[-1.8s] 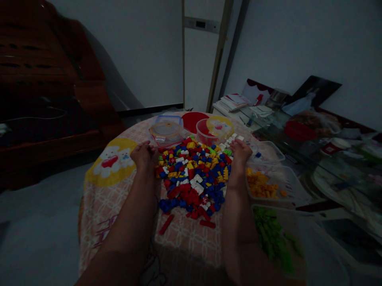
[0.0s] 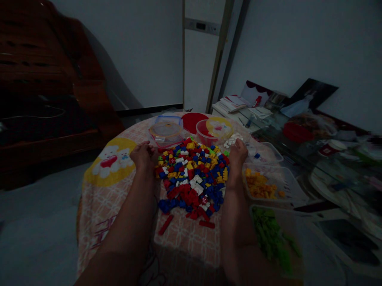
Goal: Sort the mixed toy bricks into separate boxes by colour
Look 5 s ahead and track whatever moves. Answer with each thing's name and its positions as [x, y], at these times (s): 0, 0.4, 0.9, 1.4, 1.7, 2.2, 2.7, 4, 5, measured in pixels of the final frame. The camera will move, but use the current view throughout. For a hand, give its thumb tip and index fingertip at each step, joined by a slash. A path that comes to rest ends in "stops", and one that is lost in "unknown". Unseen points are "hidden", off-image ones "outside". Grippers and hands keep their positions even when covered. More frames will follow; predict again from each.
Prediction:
right hand: [234, 146]/[234, 138] [239, 145]/[235, 140] [232, 157]/[228, 158] [228, 157]/[222, 155] [232, 159]/[226, 155] [227, 159]/[223, 157] [226, 162]/[221, 161] [232, 146]/[231, 142] [213, 156]/[213, 158]

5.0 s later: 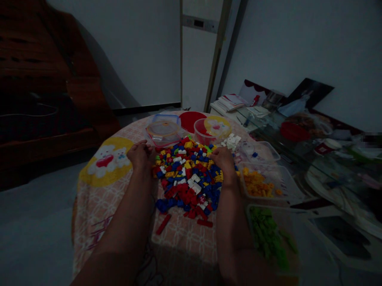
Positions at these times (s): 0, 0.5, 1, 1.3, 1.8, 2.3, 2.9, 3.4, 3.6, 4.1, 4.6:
small blue toy brick: hidden [218, 151] [230, 152] [238, 153] [251, 154] [251, 154] hidden hidden hidden hidden hidden
right hand: [211, 155]/[211, 157] [219, 150]/[218, 150] [245, 148]/[251, 148] [232, 144]/[233, 143] [212, 168]/[213, 167] [215, 154]/[211, 154] [244, 149]/[251, 142] [225, 153]/[221, 154] [217, 159]/[214, 161] [208, 166]/[207, 168] [204, 160]/[205, 161]

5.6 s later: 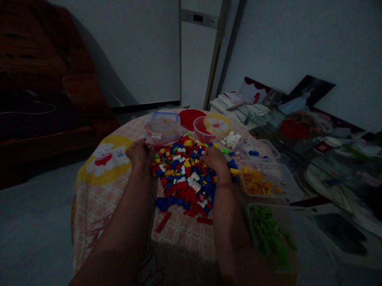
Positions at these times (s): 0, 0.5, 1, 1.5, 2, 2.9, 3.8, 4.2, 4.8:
small blue toy brick: hidden [224, 143] [240, 147] [257, 151] [257, 151] hidden hidden hidden hidden
right hand: [202, 158]/[203, 160] [227, 140]/[226, 143] [248, 143]/[252, 139] [207, 144]/[204, 144] [192, 158]/[193, 154] [248, 146]/[256, 144] [198, 156]/[201, 159] [202, 156]/[200, 158] [204, 156]/[201, 158]

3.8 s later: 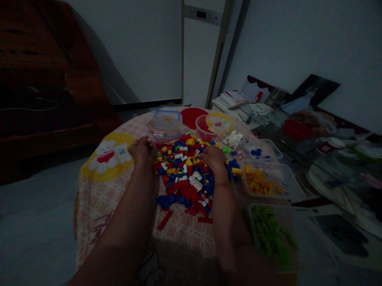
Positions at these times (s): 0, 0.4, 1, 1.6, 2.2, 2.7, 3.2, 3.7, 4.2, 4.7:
right hand: [200, 155]/[203, 157] [204, 155]/[202, 157] [206, 155]/[202, 157] [247, 147]/[254, 146] [195, 155]/[195, 158] [197, 153]/[193, 156] [214, 153]/[211, 155] [209, 160]/[209, 159] [216, 147]/[219, 147] [244, 144]/[245, 143]

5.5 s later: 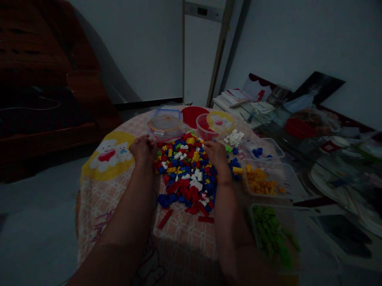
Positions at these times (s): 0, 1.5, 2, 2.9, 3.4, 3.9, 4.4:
right hand: [204, 148]/[202, 147] [225, 141]/[224, 141] [203, 157]/[199, 154] [202, 161]/[203, 162] [207, 160]/[205, 163] [219, 141]/[218, 144] unknown

